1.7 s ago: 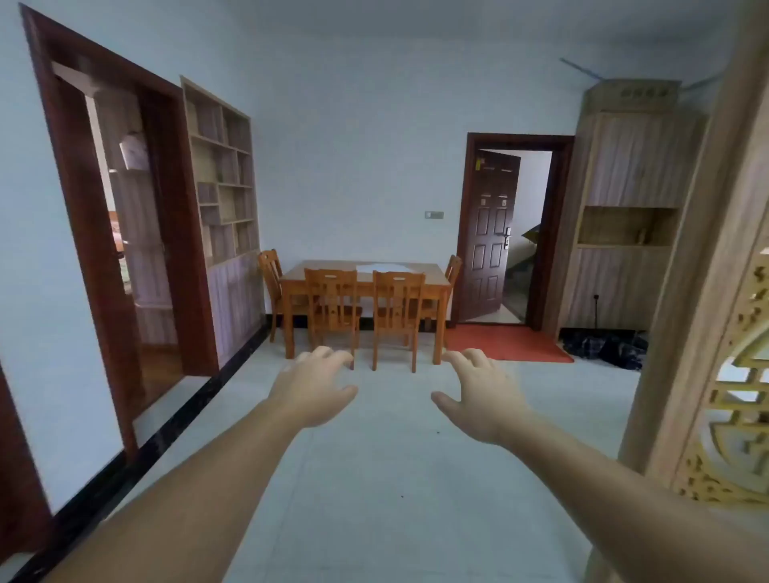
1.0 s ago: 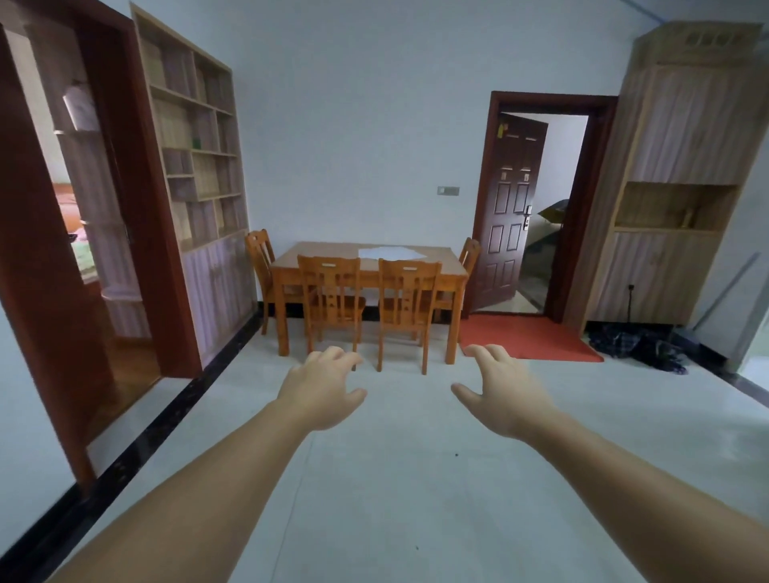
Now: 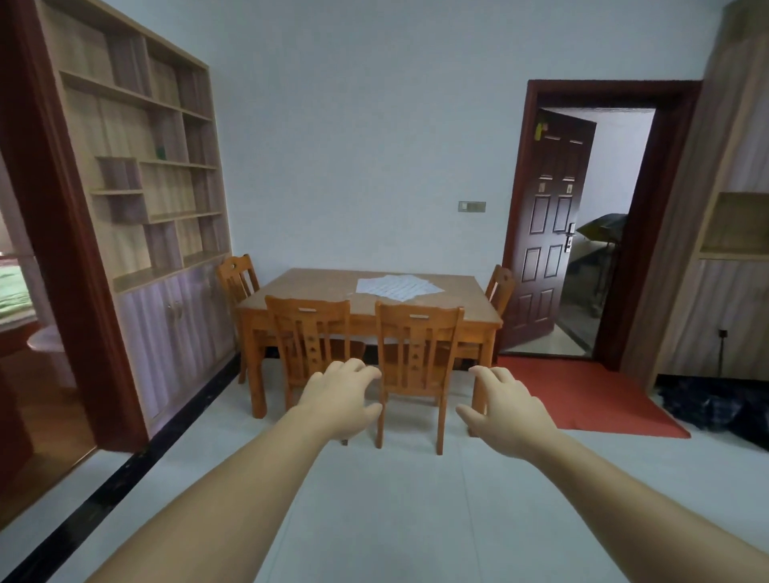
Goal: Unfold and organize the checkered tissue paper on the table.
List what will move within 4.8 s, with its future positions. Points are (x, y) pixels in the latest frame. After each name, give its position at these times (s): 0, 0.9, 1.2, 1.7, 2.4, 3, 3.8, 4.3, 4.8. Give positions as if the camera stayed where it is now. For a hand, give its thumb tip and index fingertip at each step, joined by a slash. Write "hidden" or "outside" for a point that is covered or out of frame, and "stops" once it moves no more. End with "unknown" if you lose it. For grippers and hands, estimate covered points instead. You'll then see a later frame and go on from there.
white checkered tissue paper: (400, 287) (400, 287) (400, 287) (400, 287) (400, 287) (395, 286) (396, 288) (404, 294) (410, 304)
left hand: (383, 399)/(382, 365) (403, 292)/(402, 283) (408, 273)/(407, 267) (395, 274)/(392, 271) (389, 287)/(388, 287) (390, 294)/(387, 289) (390, 297)/(389, 301) (402, 298)/(398, 304) (401, 303)/(403, 303)
right hand: (453, 399)/(468, 362) (431, 284)/(437, 275) (432, 268)/(437, 261) (412, 273)/(417, 270) (400, 291)/(404, 292) (393, 296)/(400, 293) (402, 300)/(400, 301) (417, 303)/(418, 308) (421, 306)/(422, 308)

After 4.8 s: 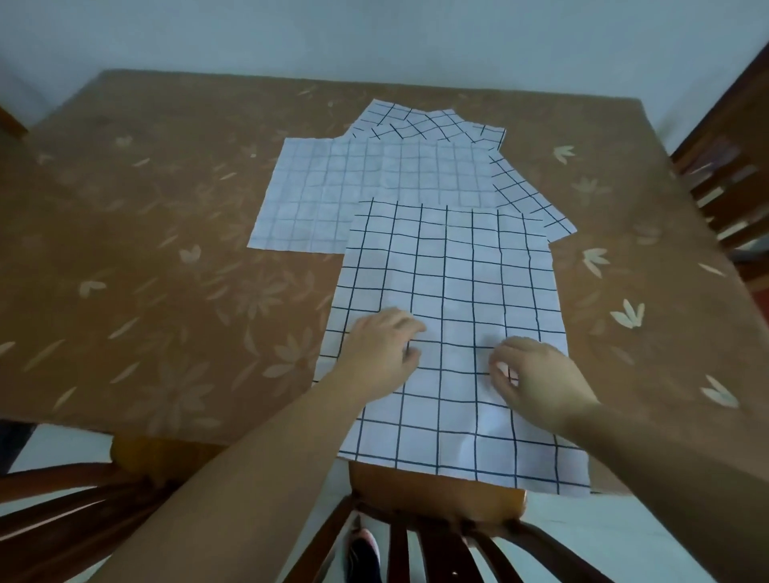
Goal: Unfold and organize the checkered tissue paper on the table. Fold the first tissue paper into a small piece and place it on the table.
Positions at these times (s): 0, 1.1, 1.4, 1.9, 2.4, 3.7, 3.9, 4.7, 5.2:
white checkered tissue paper: (447, 331) (447, 331) (441, 325) (466, 308) (503, 255) (486, 414) (485, 414) (515, 396) (467, 316)
left hand: (414, 345)/(421, 329) (405, 301)/(405, 301) (401, 288)/(399, 289) (436, 246)/(415, 234) (487, 111)/(445, 103) (430, 394)/(426, 390) (435, 385)/(420, 377) (458, 321)/(450, 325) (372, 250)/(349, 244)
right hand: (496, 369)/(498, 377) (485, 306)/(480, 305) (491, 300)/(487, 302) (527, 254)/(538, 255) (573, 218)/(646, 233) (555, 401)/(562, 412) (565, 389)/(559, 399) (631, 344)/(614, 356) (642, 239)/(623, 246)

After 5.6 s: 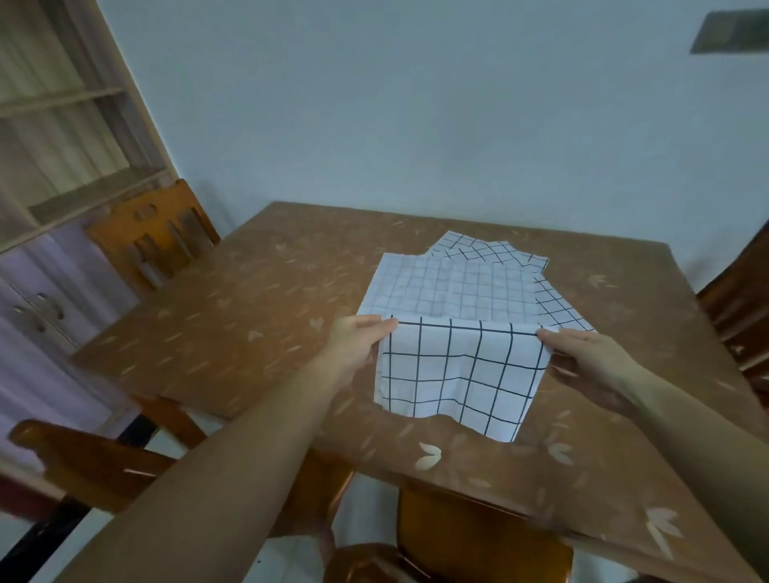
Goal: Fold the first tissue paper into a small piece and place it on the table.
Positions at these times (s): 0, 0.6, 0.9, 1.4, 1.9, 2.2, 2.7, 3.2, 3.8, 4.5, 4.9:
white checkered tissue paper: (459, 370) (437, 353) (429, 343) (415, 341) (424, 335) (464, 346) (475, 335) (466, 332) (485, 317) (472, 323) (468, 312)
left hand: (399, 322)/(397, 324) (369, 290)/(375, 296) (356, 293)/(359, 298) (350, 279)/(344, 277) (354, 275)/(351, 280) (430, 282)/(430, 278) (482, 269)/(477, 272) (481, 265)/(474, 269) (393, 345)/(395, 324) (474, 287)/(461, 293) (468, 290)/(454, 293)
right hand: (535, 334)/(546, 341) (525, 314)/(526, 307) (515, 307)/(511, 289) (500, 320)/(503, 312) (512, 297)/(510, 307) (474, 276)/(471, 281) (486, 264)/(484, 269) (480, 258)/(479, 262) (493, 243)/(491, 246) (458, 260)/(480, 263) (451, 235)/(458, 245)

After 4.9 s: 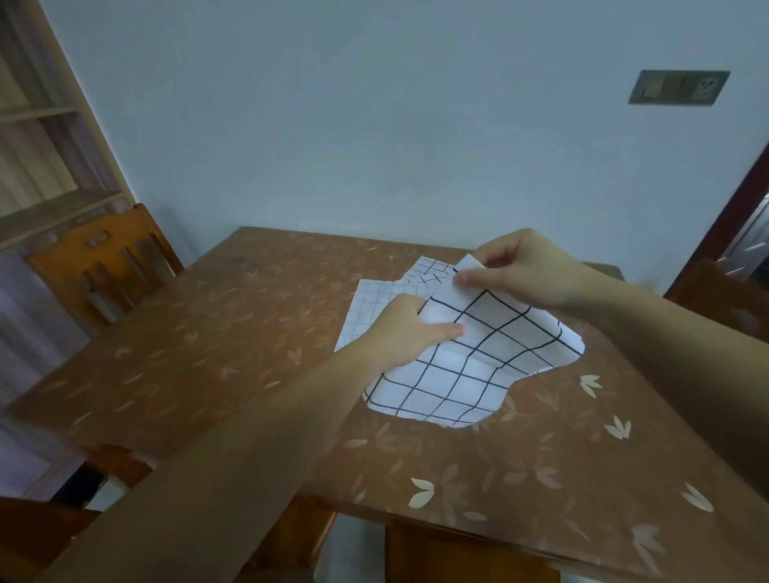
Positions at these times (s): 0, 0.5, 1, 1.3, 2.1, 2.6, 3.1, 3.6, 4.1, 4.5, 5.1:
white checkered tissue paper: (469, 351) (473, 343) (489, 335) (462, 327) (448, 355) (440, 354) (459, 374) (474, 380) (483, 379) (475, 365) (488, 403)
left hand: (466, 328)/(450, 330) (453, 325)/(443, 330) (450, 310)/(445, 316) (421, 304)/(427, 308) (419, 326)/(423, 323) (411, 331)/(419, 327) (410, 349)/(411, 351) (409, 346)/(421, 351) (407, 340)/(421, 334) (427, 337)/(434, 336) (470, 339)/(463, 331)
right hand: (452, 278)/(458, 287) (470, 280)/(463, 289) (477, 261)/(473, 271) (514, 318)/(499, 308) (491, 331)/(494, 307) (482, 335)/(462, 340) (488, 347)/(479, 348) (517, 358)/(498, 352) (539, 360)/(534, 360) (536, 350)/(531, 369) (485, 314)/(507, 343)

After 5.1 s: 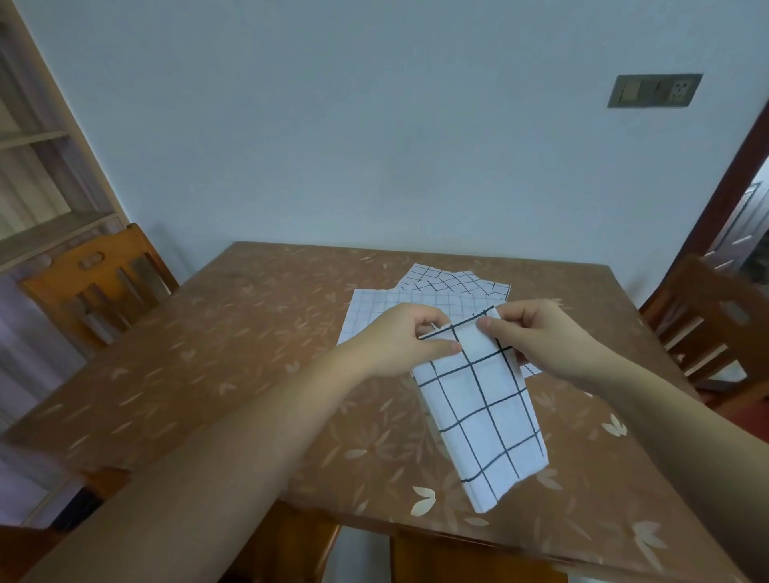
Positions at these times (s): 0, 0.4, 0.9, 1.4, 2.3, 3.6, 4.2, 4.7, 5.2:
white checkered tissue paper: (481, 406) (482, 408) (469, 374) (481, 317) (496, 315) (478, 347) (509, 375) (499, 377) (483, 346)
left hand: (460, 344)/(454, 337) (466, 304)/(453, 330) (455, 274)/(448, 302) (468, 291)/(476, 305) (463, 315)/(475, 316) (450, 320)/(454, 338) (491, 326)/(490, 338) (486, 284)/(479, 324) (450, 272)/(450, 306)
right hand: (473, 320)/(497, 347) (468, 328)/(495, 356) (477, 329)/(503, 365) (515, 284)/(514, 320) (512, 305)/(500, 325) (538, 337)/(520, 355) (494, 291)/(531, 330) (493, 290)/(526, 331) (498, 305)/(552, 341)

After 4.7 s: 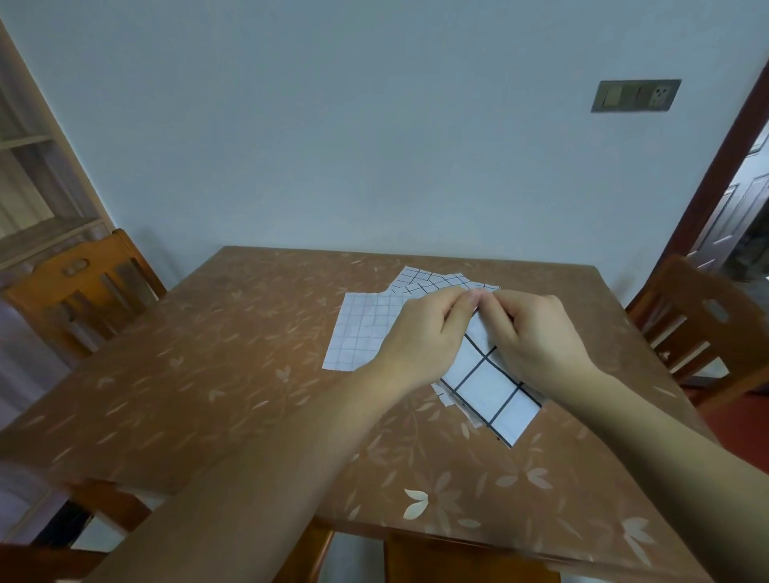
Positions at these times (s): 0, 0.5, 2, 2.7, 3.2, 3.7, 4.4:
white checkered tissue paper: (487, 379) (470, 348) (468, 334) (517, 380) (516, 391) (622, 403) (654, 386)
left hand: (472, 287)/(466, 326) (437, 275)/(437, 309) (452, 296)/(416, 331) (505, 400)/(500, 413) (486, 410)/(492, 420) (617, 424)/(630, 422) (649, 404)/(648, 401)
right hand: (479, 292)/(513, 333) (485, 307)/(537, 342) (481, 353)/(488, 370) (532, 416)/(533, 434) (539, 427)/(526, 435) (645, 415)/(618, 419) (691, 412)/(672, 413)

